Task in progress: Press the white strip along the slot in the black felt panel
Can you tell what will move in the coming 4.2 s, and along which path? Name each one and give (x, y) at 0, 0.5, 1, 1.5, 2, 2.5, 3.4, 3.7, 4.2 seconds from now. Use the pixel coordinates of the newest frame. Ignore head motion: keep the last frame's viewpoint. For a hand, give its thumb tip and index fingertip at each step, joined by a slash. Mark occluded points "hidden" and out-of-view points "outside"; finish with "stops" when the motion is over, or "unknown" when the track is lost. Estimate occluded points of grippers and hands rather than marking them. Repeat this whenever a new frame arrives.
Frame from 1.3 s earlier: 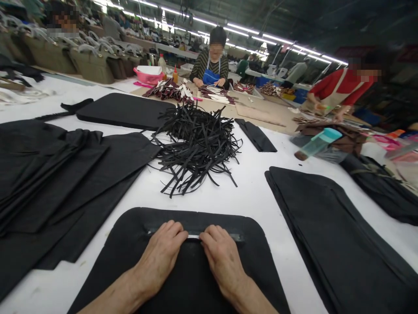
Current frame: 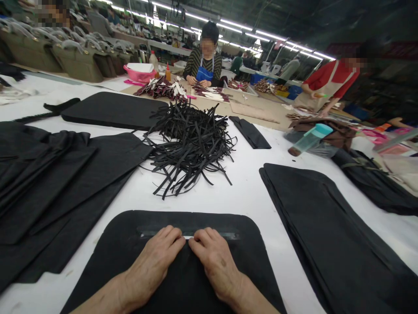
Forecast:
left hand: (171, 249)/(185, 249) (176, 258)/(190, 241) (182, 260)/(202, 242) (180, 259)/(202, 241) (174, 258)/(183, 243) (150, 250)/(159, 251) (117, 257)/(137, 248) (114, 255)/(138, 242) (111, 259)/(147, 243)
right hand: (193, 250)/(190, 247) (200, 251)/(196, 249) (233, 252)/(225, 244) (244, 254)/(232, 239) (228, 260)/(214, 249) (181, 247)/(173, 249) (167, 255)/(150, 241) (160, 252)/(143, 238) (182, 259)/(175, 242)

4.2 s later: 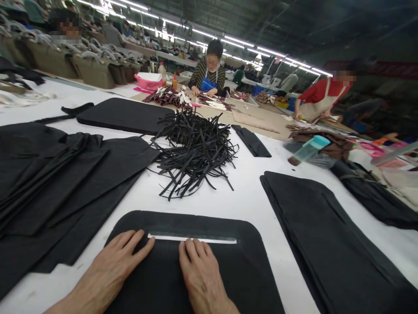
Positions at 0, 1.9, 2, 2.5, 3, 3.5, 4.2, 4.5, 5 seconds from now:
black felt panel with a slot: (185, 279) hidden hidden hidden (185, 260) (179, 271) (181, 271) stops

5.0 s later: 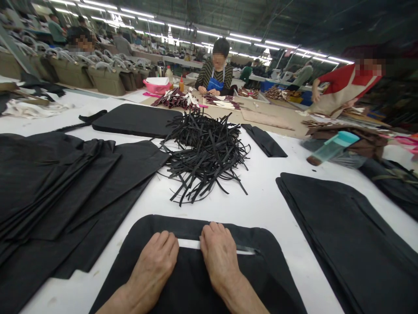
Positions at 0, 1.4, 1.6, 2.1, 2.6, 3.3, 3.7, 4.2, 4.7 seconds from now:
left hand: (165, 249)/(176, 242) (171, 254)/(191, 242) (177, 254)/(196, 241) (182, 255)/(197, 242) (184, 259)/(202, 241) (209, 258)/(222, 242) (214, 256)/(228, 242) (213, 253)/(229, 243) (223, 259)/(233, 245)
right hand: (207, 235)/(203, 240) (207, 236)/(204, 241) (214, 243)/(206, 233) (238, 245)/(237, 250) (239, 239)/(236, 244) (239, 240)/(237, 243) (241, 241)/(238, 244) (253, 246)/(253, 251) (256, 243)/(254, 247)

